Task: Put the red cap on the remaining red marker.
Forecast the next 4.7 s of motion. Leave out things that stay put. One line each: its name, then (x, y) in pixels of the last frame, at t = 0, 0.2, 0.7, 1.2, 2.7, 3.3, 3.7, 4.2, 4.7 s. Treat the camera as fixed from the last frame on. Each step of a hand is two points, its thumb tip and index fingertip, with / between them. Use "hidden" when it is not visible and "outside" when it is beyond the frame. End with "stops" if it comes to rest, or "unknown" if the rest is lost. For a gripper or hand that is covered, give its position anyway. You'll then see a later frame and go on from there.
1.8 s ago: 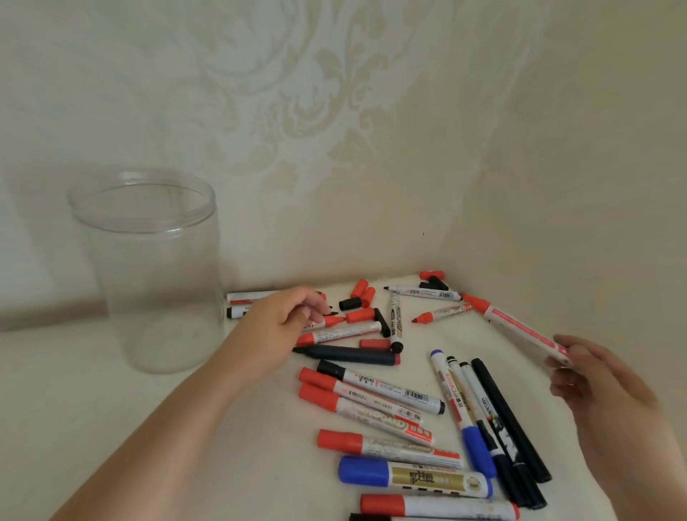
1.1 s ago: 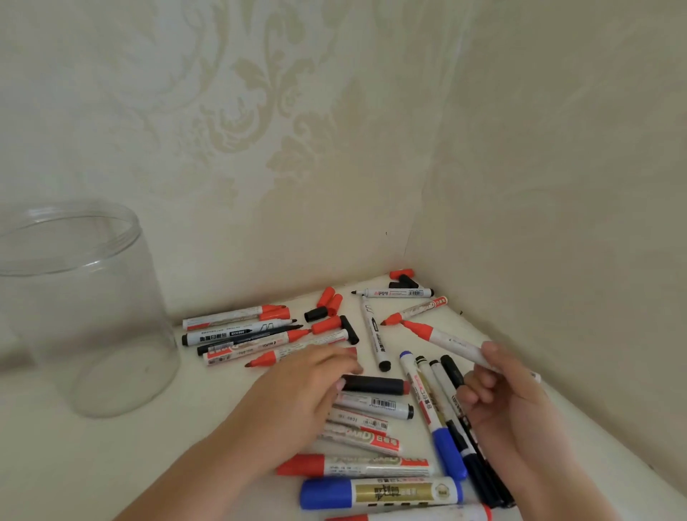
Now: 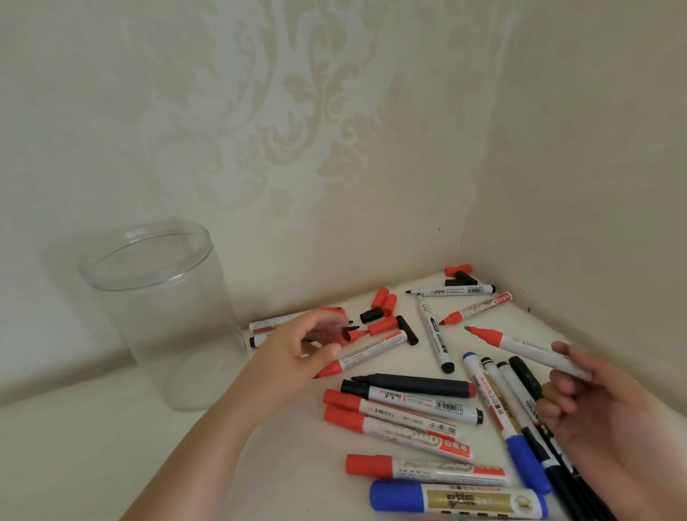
white marker with red tip and red stripe: (534, 352) (525, 354) (474, 385) (462, 399) (527, 363) (518, 366) (548, 358) (543, 370) (541, 374)
dark red marker cap: (331, 336) (324, 368) (349, 370) (383, 393) (371, 362) stops
red marker cap: (382, 325) (382, 325) (382, 325) (382, 325) (381, 325) (408, 327) (431, 344) (457, 366) (455, 368)
left hand: (338, 345)/(355, 323) (326, 374)/(349, 342) (351, 377)/(378, 342) (397, 407)/(412, 356) (364, 324)/(379, 311) (413, 332)/(416, 316) (437, 359)/(442, 339) (472, 375)/(472, 360) (471, 372)/(475, 361)
right hand: (582, 359)/(552, 349) (561, 350)/(548, 356) (519, 407)/(477, 386) (494, 403)/(455, 394) (546, 344)/(532, 360) (531, 355)/(510, 358) (565, 349)/(552, 354) (548, 349)/(520, 364) (538, 354)/(513, 372)

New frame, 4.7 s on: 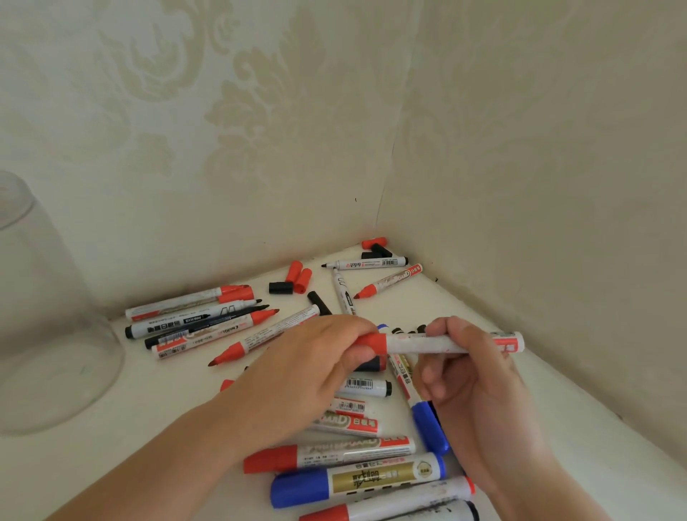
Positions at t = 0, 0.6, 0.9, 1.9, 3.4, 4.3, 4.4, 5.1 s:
white marker with red tip and red stripe: (445, 344) (465, 325) (449, 344) hidden (530, 351) stops
dark red marker cap: (277, 345) (277, 345) (277, 345) (277, 345) (282, 336) (246, 316) (241, 311) (289, 337)
red marker cap: (365, 344) (431, 301) (429, 320) hidden (478, 311) stops
white marker with red tip and red lettering: (390, 281) (390, 281) (390, 281) (390, 282) (371, 333) (357, 362) (338, 379) (295, 399)
black marker with dark red end: (367, 364) (367, 364) (367, 364) (367, 364) (367, 364) (367, 364) (367, 364) (372, 323)
bunch of capped red, black and blue markers: (343, 449) (343, 449) (363, 449) (408, 400) (401, 397) stops
left hand: (380, 347)/(385, 334) (356, 361)/(358, 328) (383, 410)/(371, 335) (483, 472)/(443, 361) (284, 351)/(288, 333) (248, 325)/(253, 305) (243, 316)/(249, 297) (296, 338)/(305, 317)
right hand: (443, 323)/(420, 344) (477, 343)/(466, 335) (457, 351)/(448, 356) (406, 275)/(397, 268) (396, 344)/(382, 321) (373, 367)/(359, 349) (363, 389)/(340, 365) (402, 301)/(391, 293)

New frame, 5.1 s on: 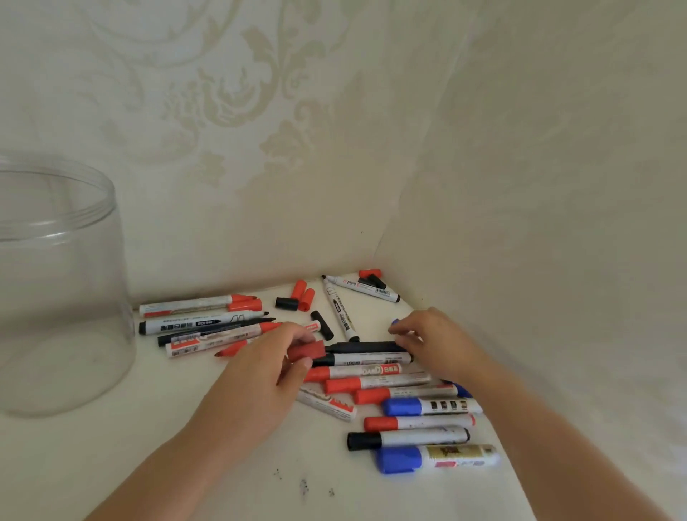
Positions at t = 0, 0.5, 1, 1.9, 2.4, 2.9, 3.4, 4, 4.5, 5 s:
dark red marker cap: (307, 350) (303, 344) (304, 341) (344, 383) (341, 384) (371, 364) (370, 358) stops
white marker with red tip and red lettering: (311, 400) (311, 400) (311, 400) (311, 400) (311, 400) (311, 400) (275, 398) (397, 364) (407, 361) (363, 384)
black marker with dark red end: (370, 347) (383, 322) (420, 356) (413, 399) (408, 399) (422, 380) (420, 371) stops
red marker cap: (298, 289) (298, 289) (298, 289) (298, 289) (298, 289) (298, 289) (298, 289) (312, 273) (324, 259) (286, 345)
red marker cap: (307, 299) (307, 299) (307, 299) (307, 299) (307, 299) (307, 299) (307, 299) (304, 284) (281, 318) (245, 371)
left hand: (311, 352)/(322, 334) (311, 350)/(316, 336) (313, 355)/(320, 340) (362, 380)/(363, 388) (355, 367)/(353, 389) (262, 307)/(283, 307) (209, 295)/(239, 299) (316, 277)/(302, 264) (324, 253)/(329, 252) (282, 328)/(290, 329)
right hand: (397, 330)/(387, 322) (397, 329)/(392, 316) (420, 369)/(430, 354) (406, 393)/(391, 397) (412, 395)/(391, 395) (431, 382)/(421, 377) (277, 467)/(277, 421) (399, 376)/(384, 354) (395, 387)/(392, 357) (365, 394)/(347, 363)

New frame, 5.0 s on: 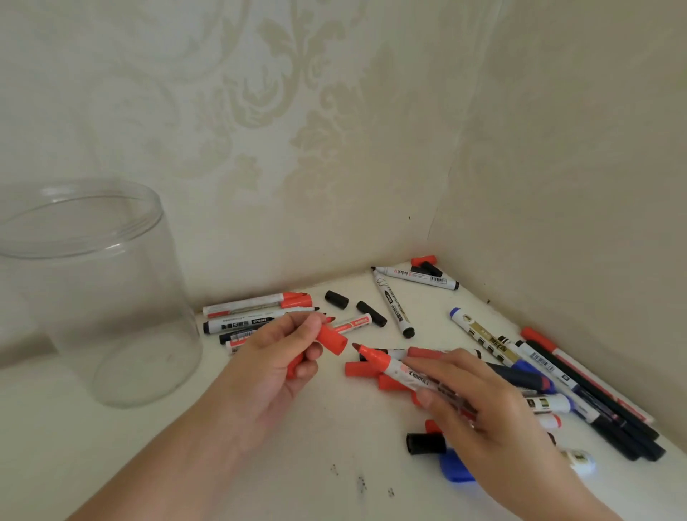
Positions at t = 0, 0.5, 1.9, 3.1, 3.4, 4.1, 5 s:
white marker with red tip and red lettering: (413, 379) (417, 383) (479, 369) stops
red marker cap: (332, 339) (342, 349) (422, 369) (419, 360) stops
red marker cap: (294, 366) (302, 380) (296, 336) (327, 391) (323, 356) (339, 354) (338, 369)
white marker with red tip and red stripe: (343, 327) (343, 327) (343, 327) (316, 337) (395, 287) (436, 357) (425, 368)
left hand: (324, 323)/(334, 324) (335, 336)/(341, 333) (313, 339)/(340, 327) (331, 400)/(340, 398) (330, 346)/(342, 348) (343, 372)/(343, 336) (360, 386)/(368, 350)
right hand: (417, 390)/(396, 357) (415, 397)/(394, 360) (481, 376)/(467, 349) (343, 323)/(329, 312) (414, 312)/(406, 304) (462, 369)/(452, 353) (453, 378)/(435, 364)

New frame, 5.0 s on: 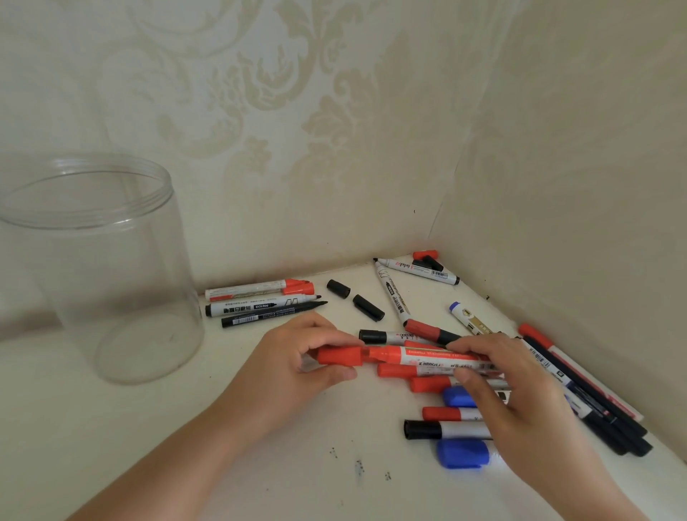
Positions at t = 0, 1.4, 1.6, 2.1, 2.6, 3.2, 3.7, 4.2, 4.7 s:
red marker cap: (340, 356) (355, 360) (411, 341) (417, 367) hidden hidden hidden hidden hidden
white marker with red tip and red stripe: (427, 358) (430, 368) (467, 348) (470, 375) (488, 383) stops
white marker with red tip and red label: (255, 319) (255, 319) (255, 319) (306, 357) (346, 357) (431, 364) (437, 366) (439, 359) (434, 375)
red marker cap: (298, 290) (298, 290) (298, 290) (298, 290) (298, 290) (298, 290) (308, 291) (348, 339) (345, 358)
left hand: (362, 373)/(372, 338) (379, 371)/(378, 358) (327, 329)/(337, 326) (331, 364)/(318, 345) (358, 336)/(365, 339) (280, 284)/(293, 278) (306, 281)/(305, 271) (353, 342)/(357, 334) (350, 372)/(354, 353)
right hand: (455, 369)/(438, 354) (427, 372)/(411, 354) (477, 354)/(467, 341) (468, 382)/(461, 373) (407, 402)/(385, 360) (415, 397)/(402, 345) (412, 390)/(404, 348) (432, 379)/(420, 346) (433, 389)/(419, 361)

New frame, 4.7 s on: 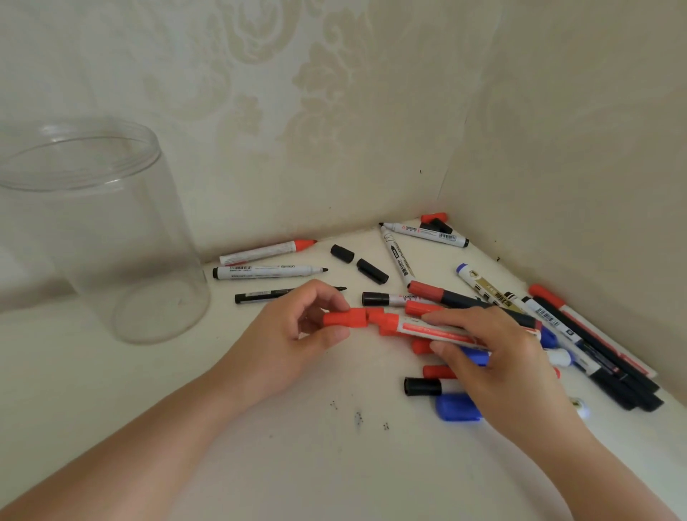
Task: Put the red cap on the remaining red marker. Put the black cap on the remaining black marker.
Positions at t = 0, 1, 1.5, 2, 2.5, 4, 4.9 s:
white marker with red tip and red label: (429, 331) (411, 343) (394, 352) (388, 349) stops
red marker cap: (345, 318) (359, 335) (334, 344) stops
thin black marker: (279, 294) (279, 294) (296, 303) (297, 270) (263, 267) (284, 269) (275, 268)
short black marker cap: (341, 254) (341, 254) (341, 254) (341, 254) (341, 254) (389, 297) (307, 327)
left hand: (349, 330)/(352, 312) (357, 329)/(363, 337) (298, 300)/(300, 298) (290, 273)/(314, 281) (277, 262)/(287, 254) (302, 273)/(308, 263) (286, 265)/(303, 260)
right hand: (433, 346)/(416, 318) (407, 352)/(391, 329) (415, 347)/(391, 329) (433, 250)/(417, 245) (430, 220)/(426, 218) (383, 302)/(376, 270) (370, 262)/(359, 242)

